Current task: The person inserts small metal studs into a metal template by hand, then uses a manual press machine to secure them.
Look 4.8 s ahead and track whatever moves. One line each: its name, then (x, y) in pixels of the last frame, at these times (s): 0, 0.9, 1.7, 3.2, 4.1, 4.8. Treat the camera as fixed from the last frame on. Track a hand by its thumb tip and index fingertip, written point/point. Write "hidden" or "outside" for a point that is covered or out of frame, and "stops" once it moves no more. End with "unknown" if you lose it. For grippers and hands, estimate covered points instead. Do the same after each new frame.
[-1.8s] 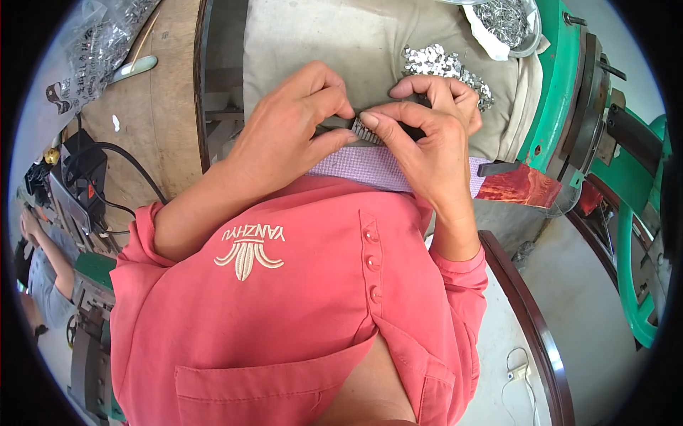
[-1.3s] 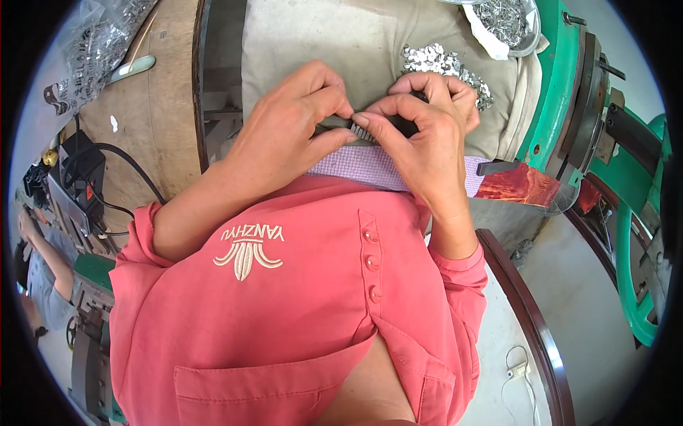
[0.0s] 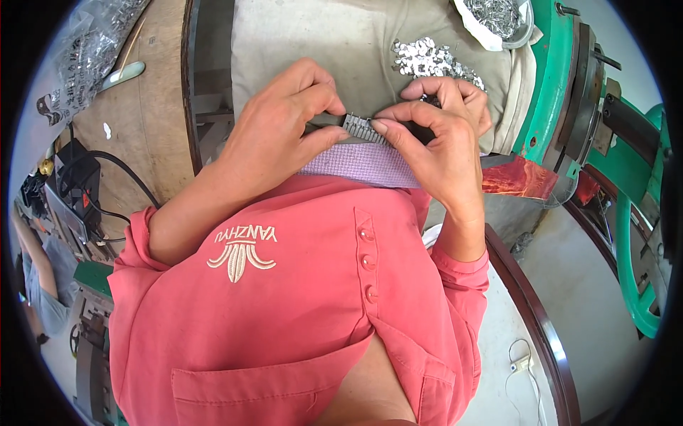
slotted metal template bar: (369, 130) (378, 133) (368, 147) stops
left hand: (333, 134)/(331, 112) (329, 136)/(335, 110) (312, 152)/(316, 128) stops
right hand: (382, 129)/(389, 119) (423, 157)/(428, 141) (417, 167)/(424, 151) (435, 116)/(433, 103) (423, 127)/(423, 121) (393, 144)/(395, 136)

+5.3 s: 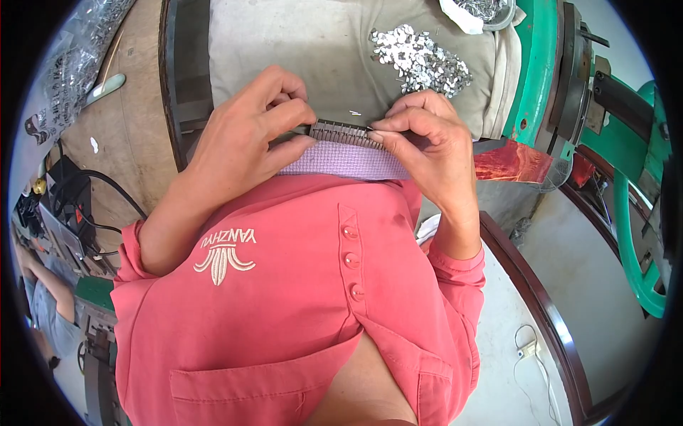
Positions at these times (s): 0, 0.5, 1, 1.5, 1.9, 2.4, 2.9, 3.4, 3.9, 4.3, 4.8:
slotted metal template bar: (351, 135) (352, 135) (354, 135) (353, 136) (354, 135) (352, 135) (350, 135) (342, 134) (336, 135) (337, 133) (343, 135)
left hand: (299, 145)/(302, 122) (300, 143)/(297, 123) (299, 144)/(302, 121) (301, 141)/(299, 122) (301, 142)/(298, 121) (302, 141)/(298, 121) (301, 142)/(297, 124) (282, 143)/(284, 119) stops
right hand: (376, 137)/(380, 127) (385, 136)/(387, 126) (413, 116)/(416, 114) (399, 100)/(403, 101) (418, 115)/(423, 107) (395, 140)/(398, 129) (399, 136)/(403, 125) (396, 128)/(397, 121) (390, 132)/(392, 126) (411, 129)/(413, 120) (427, 119)/(434, 110)

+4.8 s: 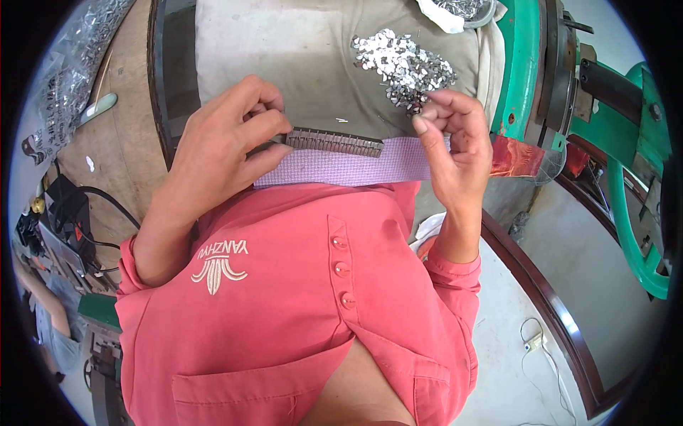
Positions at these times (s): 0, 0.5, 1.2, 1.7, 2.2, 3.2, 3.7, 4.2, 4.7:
left hand: (273, 152)/(272, 130) (272, 151)/(271, 127) (276, 154)/(270, 134) (285, 153)/(281, 134) (281, 158)/(295, 132) (275, 147)/(269, 136) (276, 147)/(267, 134) (277, 150)/(272, 130) (281, 152)/(278, 127)
right hand: (414, 121)/(421, 111) (399, 132)/(401, 124) (373, 140)/(374, 130) (363, 122)/(364, 116) (427, 117)/(430, 105) (395, 139)/(397, 126) (395, 124)/(391, 116) (402, 146)/(406, 141) (390, 148)/(395, 142)

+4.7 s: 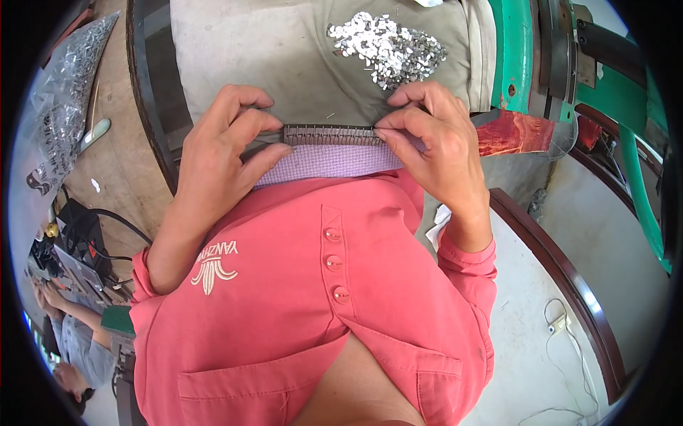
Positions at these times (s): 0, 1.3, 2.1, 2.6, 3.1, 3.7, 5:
slotted metal template bar: (331, 135) (331, 134) (329, 134) (330, 134) (329, 132) (323, 130) (348, 116)
flat dark metal cover bar: (483, 118) (478, 120) (468, 129) (477, 140) (357, 143) (329, 138) (372, 113)
left hand: (275, 151)/(268, 127) (281, 146)/(271, 134) (279, 152)/(267, 138) (279, 154)/(270, 139) (277, 148)/(264, 137) (280, 135)/(265, 137) (286, 117)/(301, 90)
right hand: (386, 134)/(390, 127) (462, 126)/(472, 114) (470, 140)/(481, 122) (465, 154)/(484, 141) (382, 155)/(392, 132) (358, 152)/(359, 128) (384, 130)/(403, 114)

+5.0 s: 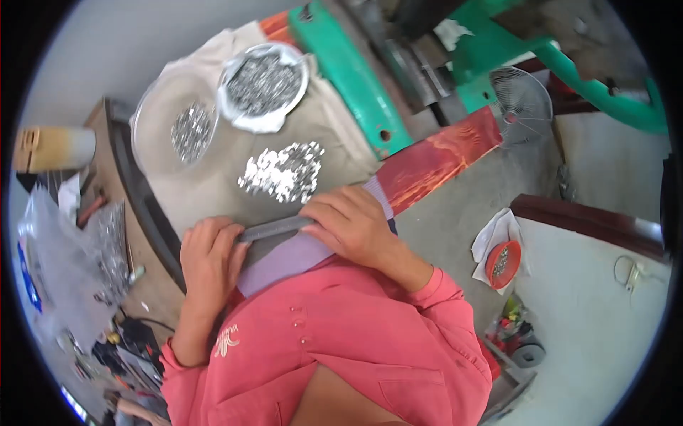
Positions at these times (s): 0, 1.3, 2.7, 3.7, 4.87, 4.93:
slotted metal template bar: (275, 231) hidden (402, 83) (406, 93) (393, 60) (395, 60)
flat dark metal cover bar: (275, 227) (441, 124) (408, 82) (413, 90) (398, 58) (401, 59)
left hand: (242, 245)/(238, 227) (414, 121)/(433, 100) (394, 127)/(384, 53) (404, 130)/(378, 55) (402, 80)/(373, 19) (404, 79)/(374, 20)
right hand: (309, 228)/(310, 212) (432, 134)/(449, 127) (570, 118)/(578, 114) (645, 132)/(651, 128) unknown

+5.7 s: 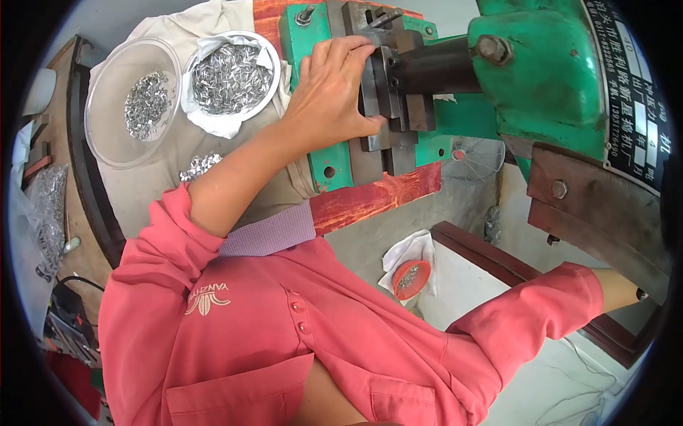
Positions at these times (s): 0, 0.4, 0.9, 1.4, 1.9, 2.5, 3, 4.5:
slotted metal template bar: (371, 96) (366, 94) (366, 103) (368, 122) (372, 124) (380, 107) (375, 124) (130, 70)
flat dark metal cover bar: (378, 96) (371, 94) (372, 103) (376, 123) (382, 123) (393, 109) (389, 122) (260, 210)
left hand: (372, 115)/(372, 48) (367, 115)/(368, 46) (361, 128)/(366, 59) (355, 150)/(359, 81) (357, 176)/(357, 97) (348, 176)/(356, 109) (337, 202)/(349, 166) (105, 114)/(121, 84)
right hand: (633, 263)/(634, 256) (618, 229)/(620, 225) (637, 289)/(638, 284) (634, 272)/(634, 269) (528, 195)/(537, 195) (436, 124)/(441, 111) (394, 156)/(403, 162) (283, 190)/(284, 182)

